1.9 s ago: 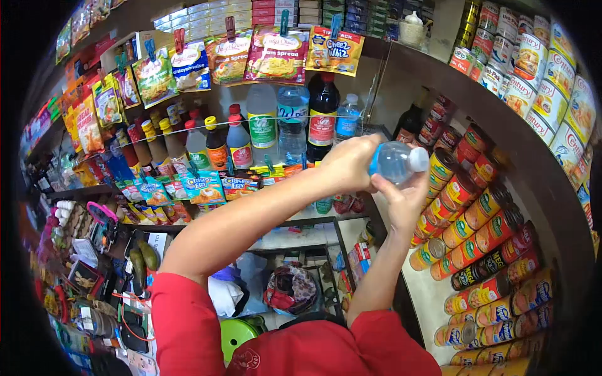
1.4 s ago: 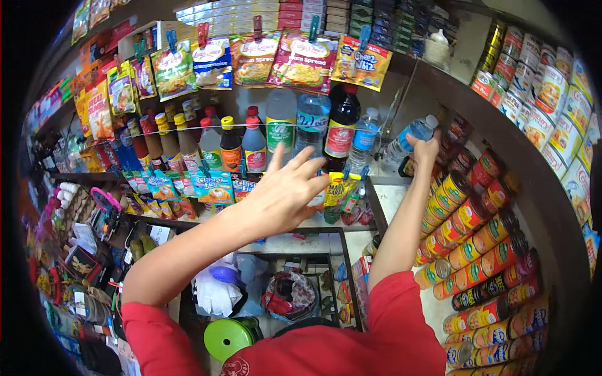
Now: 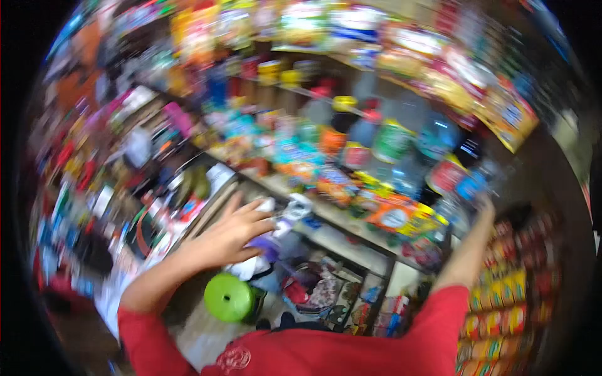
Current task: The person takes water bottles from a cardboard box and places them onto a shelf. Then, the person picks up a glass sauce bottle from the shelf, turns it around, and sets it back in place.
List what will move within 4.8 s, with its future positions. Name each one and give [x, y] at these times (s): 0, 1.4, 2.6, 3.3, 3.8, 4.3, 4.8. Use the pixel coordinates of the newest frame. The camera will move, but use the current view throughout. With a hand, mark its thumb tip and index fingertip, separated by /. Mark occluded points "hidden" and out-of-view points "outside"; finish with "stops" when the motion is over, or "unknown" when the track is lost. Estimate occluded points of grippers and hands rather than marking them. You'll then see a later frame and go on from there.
small clear water bottle with blue label: hidden [94, 287] [525, 253] [486, 209] [483, 203] stops
dark glass Mama Sita's sauce bottle with yellow cap: [520, 218] [520, 218] [520, 218] [520, 218] [520, 218] [520, 218] [508, 224]
left hand: [260, 253]/[275, 228] [102, 289]/[92, 284] [248, 341]/[263, 335] [246, 322]/[250, 304] [240, 318]/[242, 300] [242, 317]/[245, 299] [236, 314]/[238, 297]
right hand: [480, 187]/[477, 185] [125, 313]/[119, 303] [513, 235]/[541, 241] [490, 202]/[501, 188] [479, 209]/[488, 191] [477, 207]/[485, 189] [527, 202]/[543, 197]

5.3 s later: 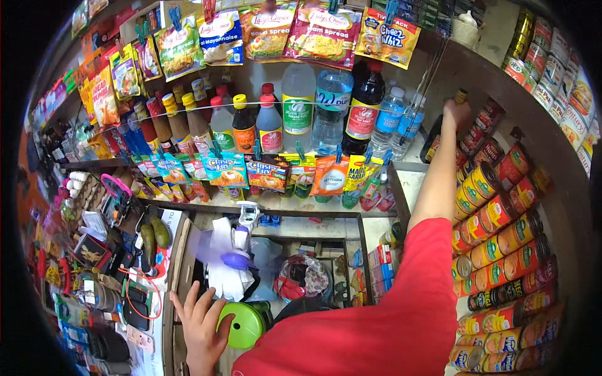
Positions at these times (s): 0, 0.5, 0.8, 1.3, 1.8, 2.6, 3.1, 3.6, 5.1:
dark glass Mama Sita's sauce bottle with yellow cap: [437, 134] [447, 137] [433, 173] outside outside outside [118, 370] [120, 372] outside
left hand: [230, 319]/[222, 305] [210, 337]/[202, 324] [197, 352]/[188, 341] outside/[172, 322] outside/[156, 365] outside outside/[129, 371] outside/[132, 375] outside
right hand: [448, 98]/[457, 104] [453, 106]/[459, 111] [452, 137]/[461, 146] outside outside unknown

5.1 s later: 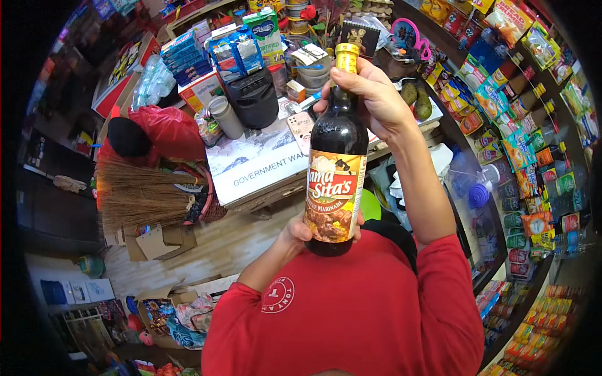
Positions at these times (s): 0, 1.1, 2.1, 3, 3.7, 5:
dark glass Mama Sita's sauce bottle with yellow cap: [337, 162] [344, 165] [347, 170] [531, 220] [573, 231] [579, 161]
left hand: [305, 235]/[356, 208] [326, 238]/[345, 182] [338, 220]/[322, 167] [494, 174]/[534, 171] [564, 198]/[584, 212] [479, 135]/[493, 127]
right hand: [333, 72]/[331, 68] [363, 88]/[350, 73] [346, 190]/[347, 128] [547, 291]/[556, 242] [570, 274]/[573, 271] [580, 161]/[583, 164]

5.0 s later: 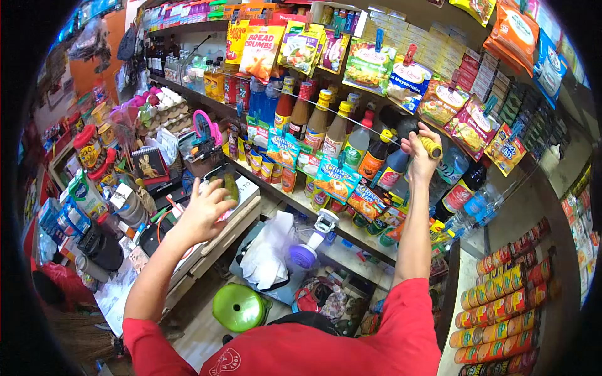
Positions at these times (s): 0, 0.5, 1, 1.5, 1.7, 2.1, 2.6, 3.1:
dark glass Mama Sita's sauce bottle with yellow cap: [412, 134] [408, 134] [396, 129] [390, 122] stops
left hand: [222, 223]/[234, 205] [267, 223]/[284, 205] [242, 232]/[257, 215] [238, 234]/[250, 216] [235, 241]/[246, 222] [234, 248]/[246, 231] [234, 249]/[245, 232] [228, 252]/[238, 236]
right hand: [411, 133]/[420, 132] [405, 123]/[414, 121] [394, 118]/[401, 116] [386, 101]/[392, 99] [388, 99]/[394, 96] [388, 102]/[396, 97] [396, 117]/[402, 109] [404, 138]/[407, 135]

